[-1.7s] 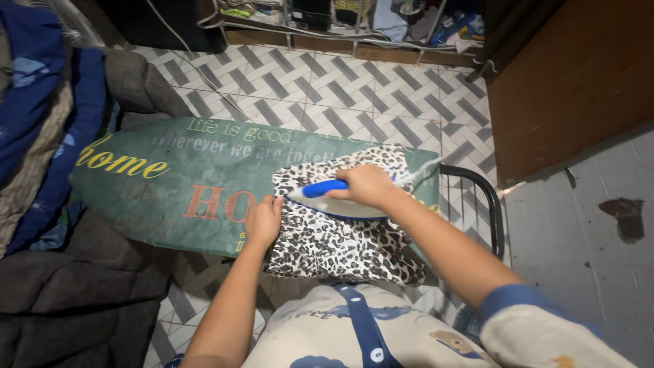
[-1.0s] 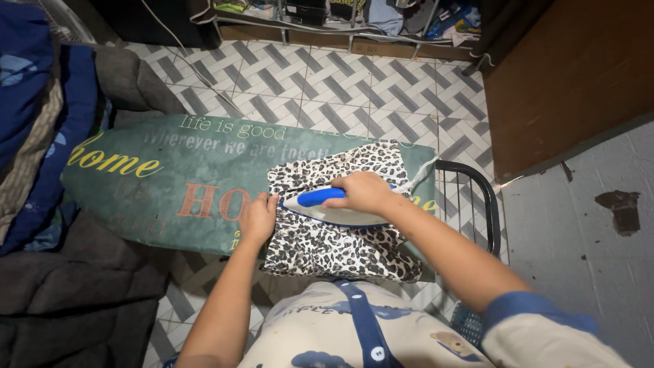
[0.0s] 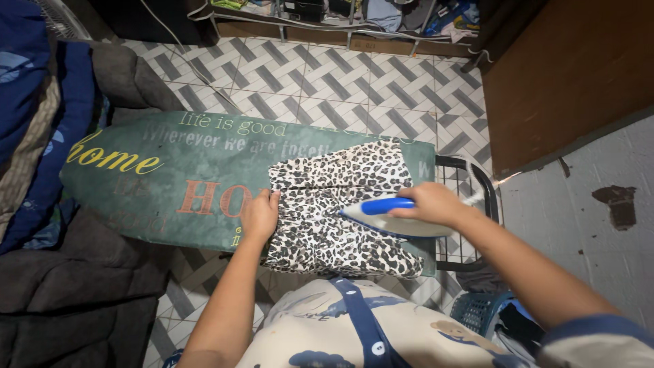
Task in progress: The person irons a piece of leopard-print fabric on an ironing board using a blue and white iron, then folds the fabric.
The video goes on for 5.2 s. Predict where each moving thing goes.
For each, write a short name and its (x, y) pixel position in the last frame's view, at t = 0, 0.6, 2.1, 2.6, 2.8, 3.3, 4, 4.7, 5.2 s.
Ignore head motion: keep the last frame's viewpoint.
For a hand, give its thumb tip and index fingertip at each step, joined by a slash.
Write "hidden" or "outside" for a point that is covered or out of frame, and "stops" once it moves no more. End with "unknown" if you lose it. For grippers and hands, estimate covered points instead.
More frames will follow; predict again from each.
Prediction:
blue and white iron: (399, 217) (408, 219) (364, 215) (371, 216) (338, 214) (365, 210) (444, 192) (456, 206) (463, 198)
left hand: (277, 192)/(269, 198) (277, 191)/(269, 200) (278, 191)/(270, 198) (278, 191)/(270, 200) (277, 191)/(269, 199) (279, 191)/(271, 198) (281, 187)/(271, 192) (281, 174)/(284, 172) (277, 159)/(282, 154)
right hand: (392, 219)/(399, 202) (400, 220)/(408, 203) (355, 215)/(365, 201) (360, 216)/(371, 200) (326, 214)/(339, 201) (354, 212)/(367, 197) (454, 179)/(457, 185) (434, 173)/(456, 162) (397, 153)/(398, 151)

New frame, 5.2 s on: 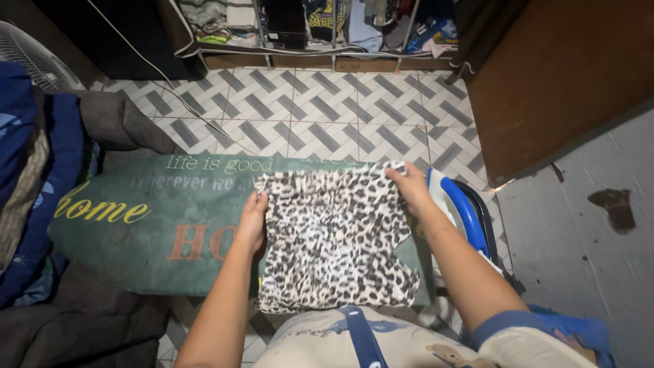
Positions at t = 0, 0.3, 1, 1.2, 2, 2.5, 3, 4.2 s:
blue and white iron: (459, 213) (459, 213) (459, 213) (459, 213) (415, 219) (392, 217) (364, 226) (382, 220)
left hand: (266, 194)/(271, 187) (272, 175)/(272, 173) (283, 209)/(264, 188) (281, 211)/(271, 195) (295, 202)/(269, 191) (273, 203)/(266, 204) (272, 206)/(266, 212) (270, 206)/(266, 212)
right hand: (386, 175)/(387, 172) (385, 167)/(391, 166) (397, 218)/(405, 192) (413, 220)/(418, 202) (419, 217)/(424, 195) (388, 225)/(388, 207) (358, 226)/(360, 208) (379, 220)/(380, 202)

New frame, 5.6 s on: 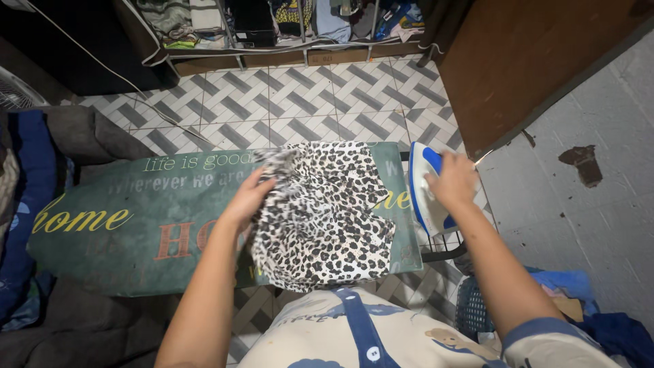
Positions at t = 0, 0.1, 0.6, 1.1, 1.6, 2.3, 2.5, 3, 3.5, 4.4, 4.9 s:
blue and white iron: (431, 190) (440, 188) (440, 188) (440, 188) (440, 188) (440, 188) (440, 188) (440, 188) (440, 188) (428, 183) (351, 187)
leopard-print fabric: (321, 217) (330, 218) (333, 146) (326, 179) (325, 195) (328, 187) (340, 116) (327, 193) (324, 205) (317, 203) (324, 212)
left hand: (275, 181)/(275, 166) (305, 180)/(309, 161) (291, 118)/(290, 91) (249, 178)/(250, 163) (289, 221)/(271, 212) (272, 190)/(272, 189) (249, 99)/(255, 100) (265, 210)/(261, 213) (263, 192)/(250, 196) (327, 213)/(320, 190) (271, 200)/(244, 193)
right hand: (423, 173)/(442, 154) (391, 170)/(402, 135) (405, 94)/(409, 73) (325, 247)/(318, 240) (392, 206)/(400, 202) (405, 175)/(407, 171) (430, 87)/(440, 77) (387, 215)/(399, 202) (361, 194)/(369, 172) (433, 181)/(446, 159) (357, 183)/(359, 163)

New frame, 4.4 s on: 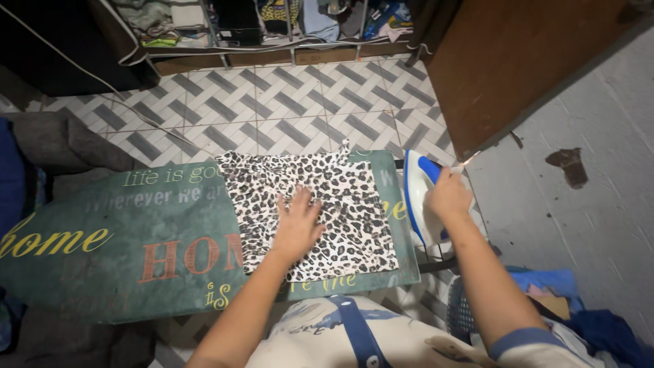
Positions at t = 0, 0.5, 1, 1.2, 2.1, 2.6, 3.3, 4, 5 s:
blue and white iron: (427, 196) (354, 209) (326, 224) (315, 210) (309, 213) (386, 196) (343, 263) (305, 270) (359, 277)
left hand: (323, 225)/(316, 201) (264, 212)/(236, 205) (253, 209)/(242, 212) (251, 208)/(243, 214) (248, 208)/(241, 214) (251, 212)/(244, 222) (250, 223)/(241, 228) stops
right hand: (431, 190)/(444, 167) (354, 197)/(356, 175) (323, 217)/(332, 201) (308, 202)/(323, 189) (302, 210)/(310, 192) (382, 185)/(395, 174) (344, 260)/(343, 239) (304, 270)/(313, 251) (358, 279)/(369, 258)

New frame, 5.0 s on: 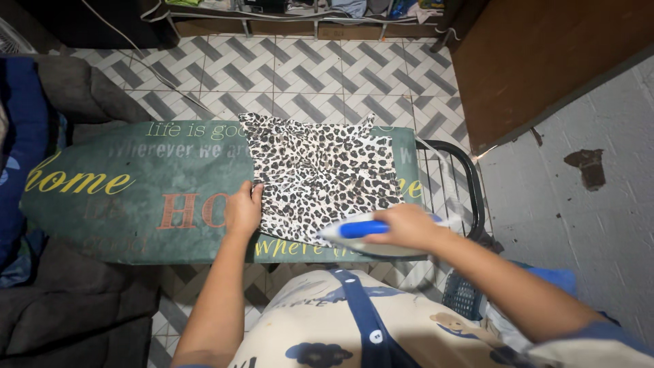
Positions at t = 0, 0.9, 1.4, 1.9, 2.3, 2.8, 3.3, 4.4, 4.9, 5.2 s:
blue and white iron: (374, 236) (366, 207) (377, 197) (366, 199) (329, 202) (369, 190) (382, 192) (376, 223) (366, 234) (345, 229)
left hand: (260, 184)/(253, 191) (260, 185)/(252, 193) (260, 187)/(252, 193) (260, 186)/(252, 194) (260, 187)/(251, 194) (260, 185)/(251, 191) (261, 186)/(253, 192) (261, 194)/(250, 190) stops
right hand: (368, 244)/(379, 227) (356, 210)/(358, 195) (366, 199)/(369, 182) (352, 194)/(365, 188) (312, 196)/(333, 193) (353, 184)/(365, 178) (364, 182)/(375, 173) (359, 218)/(372, 208) (357, 237)/(360, 221) (333, 227)/(342, 212)

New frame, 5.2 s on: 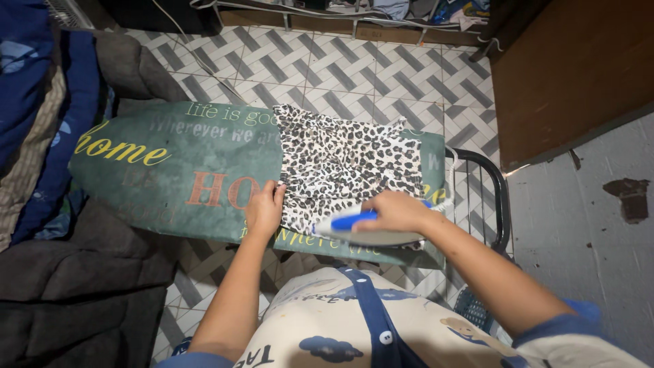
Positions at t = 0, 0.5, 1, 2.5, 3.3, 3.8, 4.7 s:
blue and white iron: (368, 228) (341, 221) (372, 225) (480, 191) stops
leopard-print fabric: (349, 174) (349, 172) (347, 175) (348, 182) (364, 200) (355, 207) (354, 211)
left hand: (284, 187)/(276, 189) (284, 185)/(277, 186) (282, 184)/(274, 187) (287, 194)/(276, 192) (303, 218)/(292, 222) (288, 195)/(282, 200) (282, 177)/(274, 180)
right hand: (356, 224)/(366, 211) (327, 221)/(346, 210) (355, 229)/(372, 218) (401, 204)/(403, 189) (412, 245)/(421, 240) (421, 217)/(432, 194) (401, 156)/(406, 142)

